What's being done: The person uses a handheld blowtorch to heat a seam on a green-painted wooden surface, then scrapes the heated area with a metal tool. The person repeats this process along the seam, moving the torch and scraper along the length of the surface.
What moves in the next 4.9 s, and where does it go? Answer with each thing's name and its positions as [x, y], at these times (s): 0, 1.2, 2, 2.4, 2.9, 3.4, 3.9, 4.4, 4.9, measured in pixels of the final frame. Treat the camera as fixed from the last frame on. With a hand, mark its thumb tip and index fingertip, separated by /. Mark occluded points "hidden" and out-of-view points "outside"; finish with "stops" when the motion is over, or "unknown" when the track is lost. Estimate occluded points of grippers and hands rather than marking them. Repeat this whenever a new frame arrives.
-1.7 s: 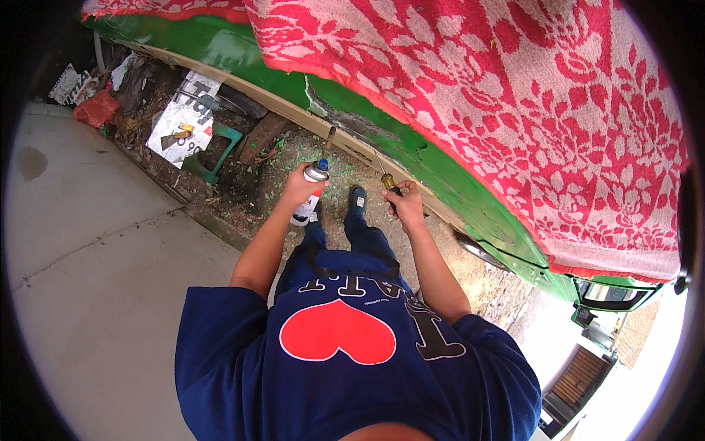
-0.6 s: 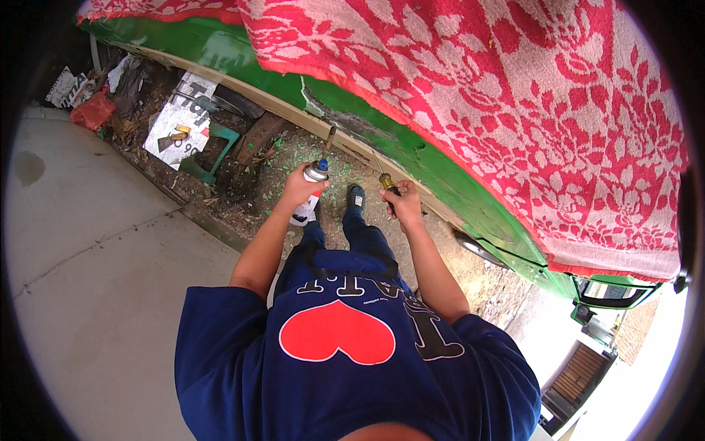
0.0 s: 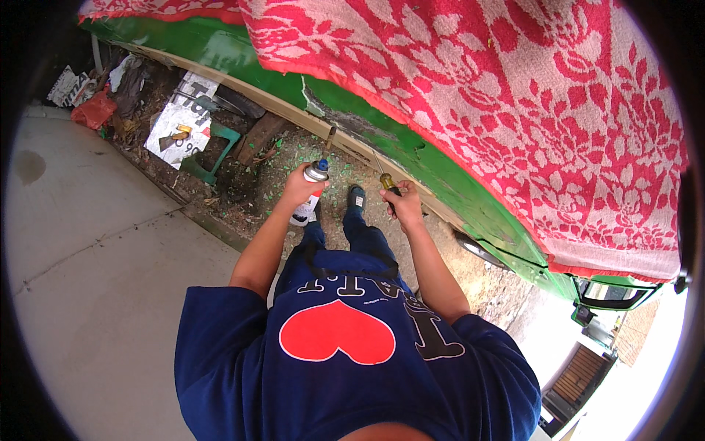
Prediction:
gas canister blowtorch: [315, 175] [313, 175] [302, 179] stops
yellow and black screwdriver: [388, 182] [372, 162] [353, 150] stops
left hand: [328, 184]/[314, 167] [326, 183]/[312, 166] [314, 190]/[301, 169] [313, 191]/[301, 171] [312, 188]/[298, 167] [311, 185]/[299, 165] [311, 192]/[298, 170] stops
right hand: [381, 191]/[397, 186] [367, 170]/[381, 164] [352, 152]/[360, 151] stops

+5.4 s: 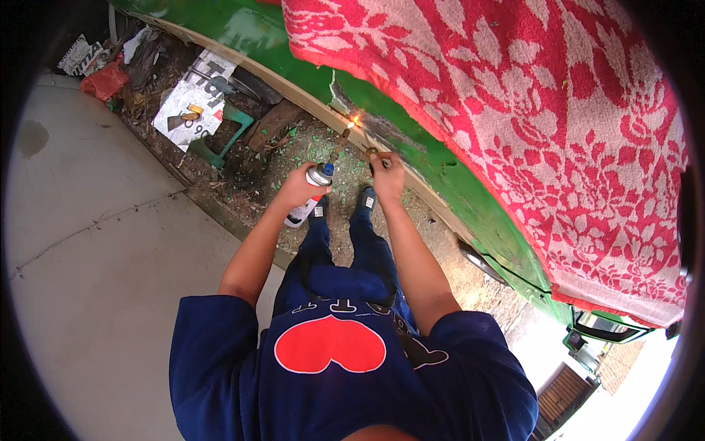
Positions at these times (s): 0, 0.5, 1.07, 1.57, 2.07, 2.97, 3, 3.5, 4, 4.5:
gas canister blowtorch: [318, 176] [315, 175] [314, 173] [322, 175] [301, 190] [212, 175] [210, 173] [197, 159] [194, 164] [206, 175]
yellow and black screwdriver: [372, 154] [359, 141] [369, 148] [383, 159] [366, 159] [219, 104] [217, 103] [204, 96] stops
wooden-handled metal scraper: [180, 120] [180, 120] [180, 120] [180, 120] [180, 120] [180, 120] [180, 120] [180, 120] [182, 121] [223, 119]
left hand: [329, 190]/[318, 167] [326, 190]/[314, 165] [324, 189]/[314, 165] [331, 189]/[320, 162] [316, 200]/[297, 179] [222, 173]/[206, 171] [220, 170]/[204, 168] [206, 157]/[192, 156] [203, 160]/[189, 161] [217, 172]/[199, 170]
right hand: [376, 155]/[380, 158] [364, 141]/[368, 145] [373, 151]/[377, 152] [382, 160]/[387, 162] [369, 165]/[372, 157] [227, 114]/[229, 100] [225, 112]/[227, 98] [216, 103]/[214, 90] [205, 122]/[206, 111] [244, 129]/[247, 126]

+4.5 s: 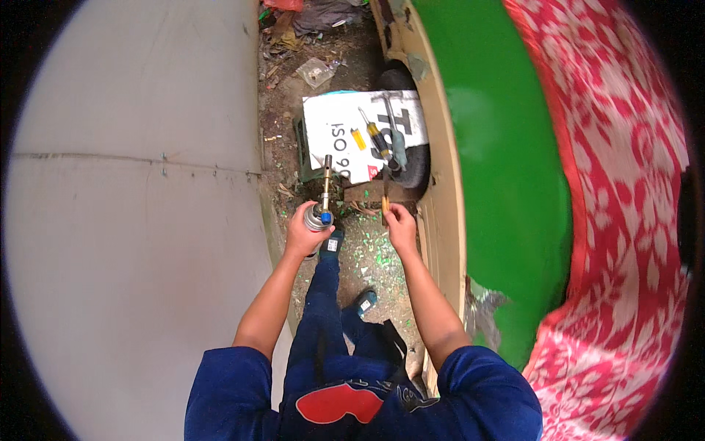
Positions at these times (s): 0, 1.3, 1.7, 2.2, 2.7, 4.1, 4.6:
gas canister blowtorch: [318, 217] [411, 314] [410, 309] stops
wooden-handled metal scraper: [386, 193] [466, 343] [472, 331] [473, 329] [469, 321] stops
left hand: [333, 229]/[315, 204] [410, 330]/[416, 302] [408, 325]/[415, 296] [411, 326]/[418, 299] [410, 323]/[417, 297] stops
right hand: [385, 212]/[386, 208] [455, 346]/[454, 344] [456, 334]/[464, 331] [456, 333]/[461, 331] [452, 325]/[458, 324] stops

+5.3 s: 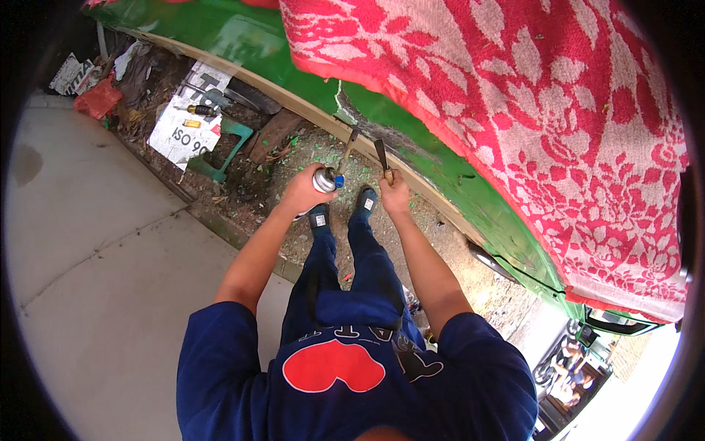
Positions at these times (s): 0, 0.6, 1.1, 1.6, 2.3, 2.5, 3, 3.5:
gas canister blowtorch: [327, 181] [332, 187] [336, 187] [342, 189] [346, 187] [347, 187] [350, 188] [356, 191]
wooden-handled metal scraper: [383, 160] [382, 160] [384, 156] [384, 154] [393, 158] [392, 158] [395, 160] [399, 163]
left hand: [334, 196]/[322, 167] [340, 201]/[327, 173] [346, 200]/[331, 176] [353, 202]/[337, 177] [356, 201]/[341, 175] [356, 201]/[342, 175] [359, 202]/[346, 177] [365, 205]/[352, 179]
right hand: [379, 179]/[385, 177] [375, 177]/[375, 178] [378, 176]/[379, 177] [380, 173]/[381, 173] [389, 177]/[388, 178] [388, 178]/[387, 178] [390, 179]/[389, 179] [394, 183]/[394, 182]

